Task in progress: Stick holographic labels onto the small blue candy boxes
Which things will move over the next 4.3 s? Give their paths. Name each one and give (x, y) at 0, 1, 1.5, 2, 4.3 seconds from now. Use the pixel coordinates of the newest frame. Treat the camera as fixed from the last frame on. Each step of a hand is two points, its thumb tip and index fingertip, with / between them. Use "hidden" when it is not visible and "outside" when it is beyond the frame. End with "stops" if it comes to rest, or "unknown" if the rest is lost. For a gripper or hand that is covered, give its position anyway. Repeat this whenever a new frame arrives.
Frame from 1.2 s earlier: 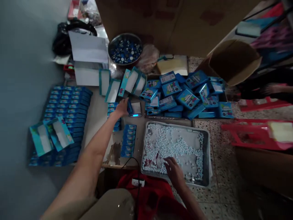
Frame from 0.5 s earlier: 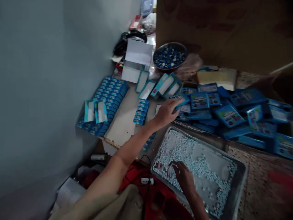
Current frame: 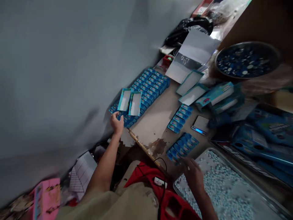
teal display tray: (125, 100) (148, 91) (158, 90) (201, 70) (191, 77)
teal display tray: (135, 104) (154, 104) (164, 103) (209, 81) (205, 83)
filled tray of blue candy boxes: (180, 118) (180, 118) (180, 118) (180, 118) (161, 121)
left hand: (122, 116)/(119, 113) (148, 103)/(147, 101) (158, 101)/(157, 99) (198, 80)/(198, 75) (160, 121)/(162, 119)
right hand: (182, 161)/(179, 157) (221, 107)/(220, 112) (230, 107)/(249, 108) (281, 127)/(272, 134) (167, 121)/(171, 121)

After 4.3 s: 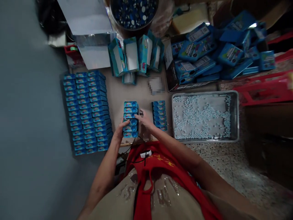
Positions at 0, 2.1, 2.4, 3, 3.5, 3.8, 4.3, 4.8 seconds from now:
teal display tray: (117, 58) (117, 58) (117, 58) (114, 63) (124, 126) (115, 131) stops
teal display tray: (131, 55) (131, 55) (131, 55) (127, 59) (142, 114) (129, 120) stops
filled tray of blue candy boxes: (131, 119) hidden (170, 108) (168, 112) stops
bunch of small blue candy boxes: hidden hidden hidden hidden hidden (105, 143) (108, 144) (126, 131)

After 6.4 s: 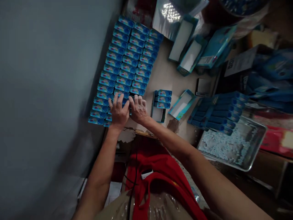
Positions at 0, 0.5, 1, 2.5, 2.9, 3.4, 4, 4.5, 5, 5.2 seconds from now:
teal display tray: (159, 111) (159, 111) (158, 105) (162, 106) stops
bunch of small blue candy boxes: (135, 101) (164, 120) (163, 114) stops
bunch of small blue candy boxes: (140, 85) (140, 85) (140, 85) (189, 97) (185, 97) (191, 95) stops
bunch of small blue candy boxes: (145, 66) (145, 66) (145, 66) (145, 66) (145, 66) (145, 66) (143, 70) (156, 81) (184, 110) (183, 109)
left hand: (130, 107)/(130, 102) (155, 122)/(152, 114) (158, 115)/(156, 108) unknown
right hand: (131, 108)/(130, 98) (161, 128)/(158, 120) (159, 121)/(156, 110) (185, 102)/(207, 80) (187, 102)/(195, 88) (171, 87)/(181, 68) (139, 80)/(141, 62) (155, 93)/(164, 66) (181, 117)/(188, 104) (180, 115)/(183, 103)

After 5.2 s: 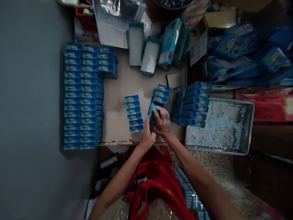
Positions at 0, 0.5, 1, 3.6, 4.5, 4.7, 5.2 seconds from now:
teal display tray: (134, 115) (134, 115) (134, 115) (136, 115) (267, 100) (227, 99) (224, 91)
bunch of small blue candy boxes: (132, 105) (132, 105) (132, 105) (132, 105) outside (267, 77) (263, 68)
bunch of small blue candy boxes: (136, 122) (136, 122) (136, 122) (133, 121) (288, 116) (267, 113) (260, 113)
left hand: (152, 132)/(150, 116) (156, 111)/(155, 106) (154, 112)/(152, 106) (136, 122)/(134, 124) unknown
right hand: (154, 120)/(152, 108) (157, 114)/(156, 105) (153, 114)/(153, 103) (125, 96)/(133, 101) outside/(269, 124) (267, 127)/(246, 128) (193, 137)/(192, 140)

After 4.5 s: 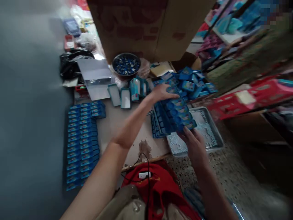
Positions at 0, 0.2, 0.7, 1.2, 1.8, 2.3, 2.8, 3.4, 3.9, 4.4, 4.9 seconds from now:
teal display tray: (172, 116) (168, 117) (164, 113) (164, 113) (164, 113) (164, 113) (164, 113) hidden hidden hidden hidden
teal display tray: (114, 95) (114, 95) (114, 95) (115, 111) (111, 144) (111, 144) (111, 144) (115, 146) (117, 143) stops
teal display tray: (125, 98) (125, 98) (125, 98) (124, 106) (125, 131) (125, 131) (129, 141) (135, 141) stops
teal display tray: hidden hidden hidden (127, 95) (127, 95) (129, 113) (131, 115) stops
teal display tray: (135, 89) (135, 89) (135, 89) (135, 89) (135, 89) (126, 99) (110, 120) (108, 124) (108, 124) (108, 124) (115, 120)
bunch of small blue candy boxes: (97, 111) (97, 111) (97, 111) (97, 111) (97, 111) (97, 111) (97, 111) (97, 111) (99, 115) (99, 115) (112, 113)
right hand: (185, 127)/(182, 126) (182, 128)/(183, 130) (159, 145)/(162, 148) (130, 119)/(128, 119) (136, 106)/(138, 102) (127, 105)/(131, 99) (116, 125)/(114, 123) (101, 122)/(100, 112) (101, 120)/(97, 112) (101, 119)/(94, 110) (115, 116)/(110, 107)

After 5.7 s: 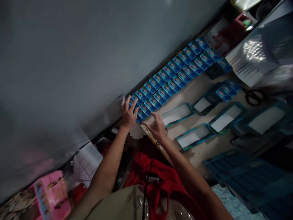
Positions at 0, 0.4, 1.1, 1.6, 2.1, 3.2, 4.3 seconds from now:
teal display tray: (176, 115) (176, 115) (176, 115) (172, 108) (172, 106) (176, 113) (173, 116)
bunch of small blue candy boxes: (145, 112) (147, 109) (202, 119) (209, 105) stops
bunch of small blue candy boxes: hidden hidden (154, 98) (154, 98) (154, 98) (157, 101) (184, 107)
left hand: (138, 107)/(137, 101) (142, 107)/(144, 101) (165, 118)/(167, 112) (169, 122)/(171, 116) (173, 119)/(174, 113) (155, 99)/(158, 93) (165, 114)/(168, 107)
right hand: (144, 120)/(149, 113) (137, 114)/(143, 106) (188, 122)/(207, 108) (201, 110)/(206, 98) (202, 108)/(215, 91) (149, 106)/(163, 95) (179, 112)/(192, 98)

